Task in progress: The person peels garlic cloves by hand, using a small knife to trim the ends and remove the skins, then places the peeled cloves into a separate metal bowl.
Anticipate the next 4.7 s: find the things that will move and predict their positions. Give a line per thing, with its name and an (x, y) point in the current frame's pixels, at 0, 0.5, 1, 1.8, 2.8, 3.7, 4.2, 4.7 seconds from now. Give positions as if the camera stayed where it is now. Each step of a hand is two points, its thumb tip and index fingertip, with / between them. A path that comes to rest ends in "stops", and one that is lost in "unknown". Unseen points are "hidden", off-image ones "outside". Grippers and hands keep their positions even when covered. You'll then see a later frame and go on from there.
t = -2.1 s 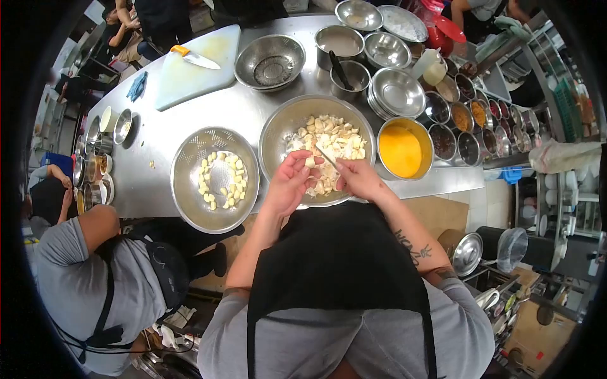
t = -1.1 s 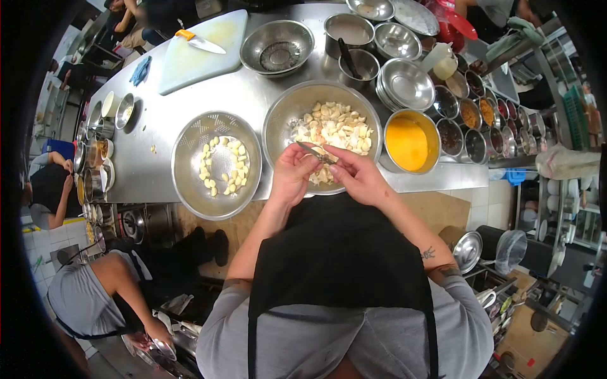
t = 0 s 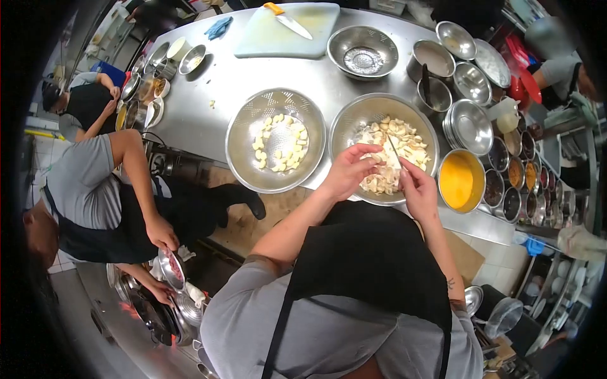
small paring knife: (397, 157) (387, 164) (391, 162) (405, 157) (407, 159) (401, 161) (407, 158) (396, 160)
garlic clove: (377, 156) (378, 156) (383, 157) (342, 141) hidden hidden hidden hidden
garlic clove: hidden hidden hidden hidden (380, 149) (397, 162) (390, 158) (386, 152)
left hand: (373, 161)/(376, 150) (376, 163)/(376, 150) (378, 164)/(380, 153) (341, 150)/(342, 139) (380, 156)/(377, 146) (396, 167)/(396, 158) (387, 161)/(390, 153) (382, 159)/(385, 145)
right hand: (402, 173)/(399, 161) (393, 179)/(398, 151) (396, 175)/(391, 157) (408, 169)/(405, 156) (409, 169)/(405, 159) (408, 172)/(400, 164) (412, 167)/(408, 159) (400, 174)/(397, 164)

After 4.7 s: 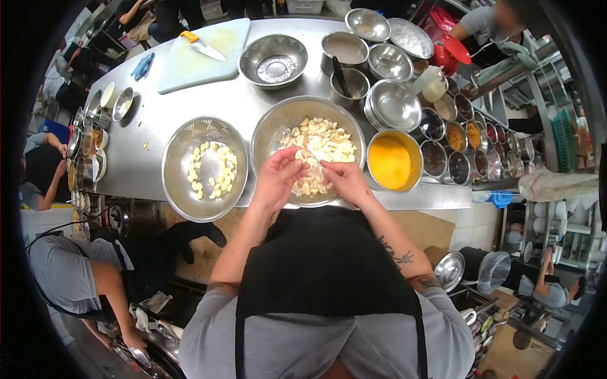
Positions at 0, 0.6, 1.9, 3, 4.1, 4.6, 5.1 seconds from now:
small paring knife: (317, 159) (311, 161) (319, 155) (314, 158) (317, 161) (305, 171) (310, 170)
garlic clove: (301, 155) (313, 163) (308, 157) (309, 159) (297, 159) (301, 162) (303, 161)
left hand: (297, 163)/(298, 149) (307, 168)/(308, 162) (305, 160)/(305, 152) (301, 162)/(304, 155) (300, 167)/(296, 154) (301, 168)/(298, 154) (304, 169)/(300, 158)
right hand: (324, 172)/(320, 163) (317, 174)/(312, 158) (324, 162)/(319, 152) (323, 167)/(314, 163) (324, 172)/(322, 157) (316, 181)/(314, 152) (318, 180)/(313, 163)

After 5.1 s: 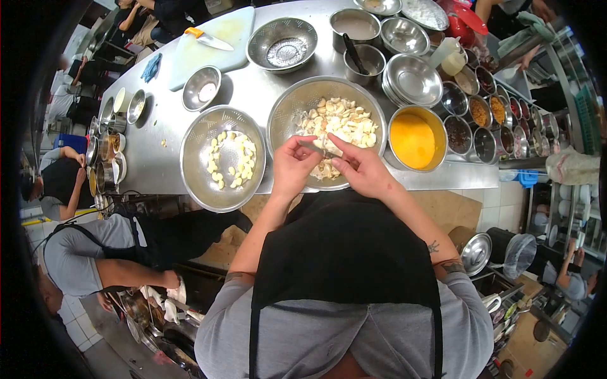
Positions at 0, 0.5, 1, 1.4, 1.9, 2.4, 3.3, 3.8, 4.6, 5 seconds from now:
small paring knife: (327, 153) (334, 137) (335, 137) (328, 152) (329, 150) (334, 146) (349, 143) (351, 145) (346, 136) (345, 137)
garlic clove: (320, 143) (323, 148) (320, 146) (321, 146) (318, 146) (318, 145) (235, 148) hidden hidden hidden
left hand: (321, 152)/(316, 141) (324, 156)/(322, 139) (316, 152)/(314, 137) (317, 153)/(313, 136) (319, 154)/(314, 136) (310, 152)/(312, 135) (242, 151)/(239, 140) (303, 154)/(304, 149) (311, 160)/(313, 153) (312, 156)/(314, 151)
right hand: (336, 163)/(330, 145) (343, 149)/(337, 135) (344, 150)/(340, 136) (340, 164)/(332, 137) (339, 160)/(330, 146) (342, 156)/(334, 140) (357, 149)/(356, 142) (353, 151)/(350, 154) (352, 146)/(347, 140) (351, 149)/(345, 142)

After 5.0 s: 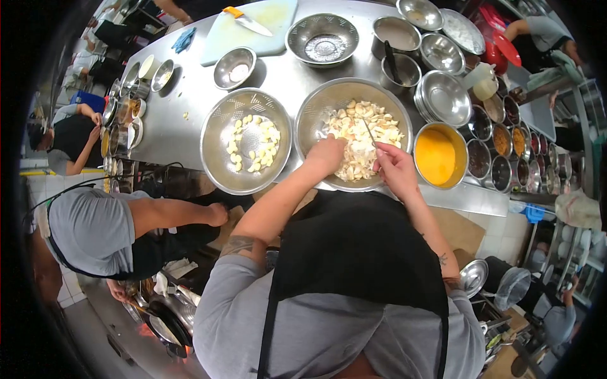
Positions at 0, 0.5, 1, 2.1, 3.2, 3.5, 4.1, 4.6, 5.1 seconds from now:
small paring knife: (374, 141) (380, 141) (381, 142) (377, 140) (369, 148) (365, 151) (368, 150) (364, 157) hidden
garlic clove: hidden hidden hidden (350, 140) (362, 148) (362, 147) (365, 152) (367, 154) hidden
left hand: (336, 154)/(338, 150) (335, 152)/(333, 148) (343, 154)/(347, 150) (348, 142)/(353, 135) (362, 151)/(368, 145) (361, 153)/(367, 149) (364, 156)/(364, 154) (363, 159)/(368, 154) (367, 163)/(363, 167)
right hand: (378, 154)/(373, 146) (381, 149)/(377, 143) (382, 149)/(378, 142) (379, 152)/(375, 144) (374, 161)/(370, 146) (372, 163)/(369, 148) (374, 163)/(371, 149) (371, 169)/(369, 151) (372, 166)/(369, 162)

